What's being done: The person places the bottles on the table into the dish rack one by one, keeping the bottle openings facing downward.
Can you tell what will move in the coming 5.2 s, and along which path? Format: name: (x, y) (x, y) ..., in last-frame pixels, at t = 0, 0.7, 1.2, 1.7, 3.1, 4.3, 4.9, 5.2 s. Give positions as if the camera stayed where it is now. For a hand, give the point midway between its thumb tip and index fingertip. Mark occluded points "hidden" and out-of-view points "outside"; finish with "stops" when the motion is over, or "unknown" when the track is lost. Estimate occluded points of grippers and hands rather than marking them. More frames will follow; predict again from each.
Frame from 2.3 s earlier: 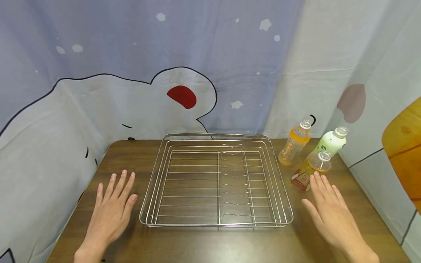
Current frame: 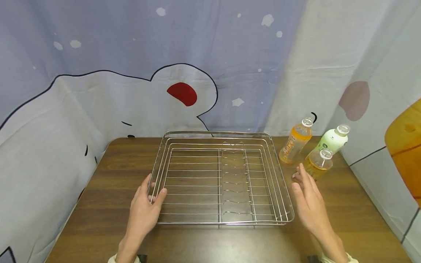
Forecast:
right hand: (294, 172) (319, 174) (320, 176) (315, 173) (304, 171) stops

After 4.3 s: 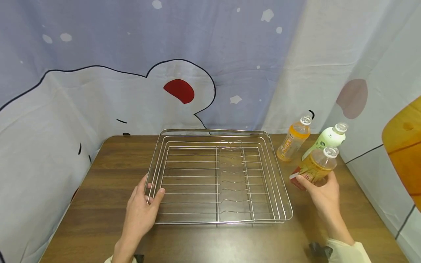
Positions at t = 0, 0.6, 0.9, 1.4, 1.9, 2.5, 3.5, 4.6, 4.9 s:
clear bottle with red and yellow label: (312, 169) (314, 169) (315, 168) (312, 155) (296, 146) (283, 148) (270, 139) (264, 134) (263, 134)
right hand: (302, 170) (303, 171) (304, 170) (305, 160) (293, 151) (279, 153) (269, 143) (270, 132) (270, 132)

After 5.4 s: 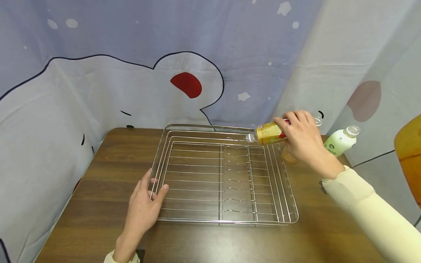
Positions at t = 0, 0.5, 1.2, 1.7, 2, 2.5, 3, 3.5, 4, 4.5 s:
clear bottle with red and yellow label: (272, 132) (271, 135) (268, 136) (266, 138) (264, 138) (262, 139) stops
right hand: (278, 130) (278, 131) (273, 133) (270, 133) (268, 133) (265, 135) (264, 135) (262, 135) stops

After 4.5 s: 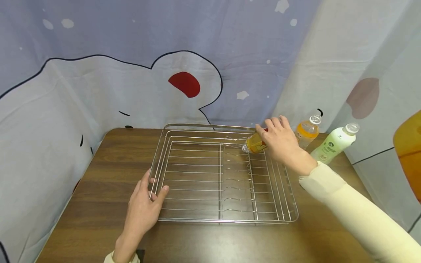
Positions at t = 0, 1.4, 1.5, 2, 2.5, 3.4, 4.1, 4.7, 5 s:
right hand: (259, 136) (293, 128) (297, 130) (316, 140) (314, 141) (307, 141) (300, 139) (294, 142) (293, 143)

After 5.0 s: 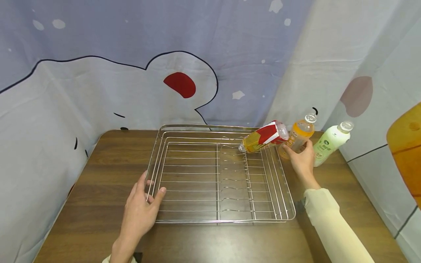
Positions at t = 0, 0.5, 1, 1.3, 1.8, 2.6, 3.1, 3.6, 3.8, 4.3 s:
clear bottle with orange label: (297, 137) (298, 136) (298, 138) (299, 139) (302, 141) (314, 147) (316, 149) (319, 147) (319, 145) (317, 143)
right hand: (289, 142) (289, 142) (289, 143) (290, 144) (292, 146) (301, 153) (302, 154) (304, 153) stops

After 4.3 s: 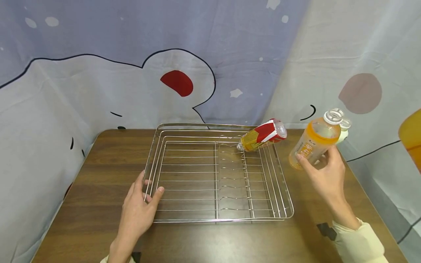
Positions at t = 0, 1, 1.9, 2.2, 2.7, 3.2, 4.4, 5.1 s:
clear bottle with orange label: (315, 141) (301, 139) (285, 144) (282, 145) (277, 148) (275, 150) (273, 152) (273, 156)
right hand: (302, 149) (300, 146) (295, 147) (293, 148) (290, 147) (290, 146) (287, 144) (285, 146)

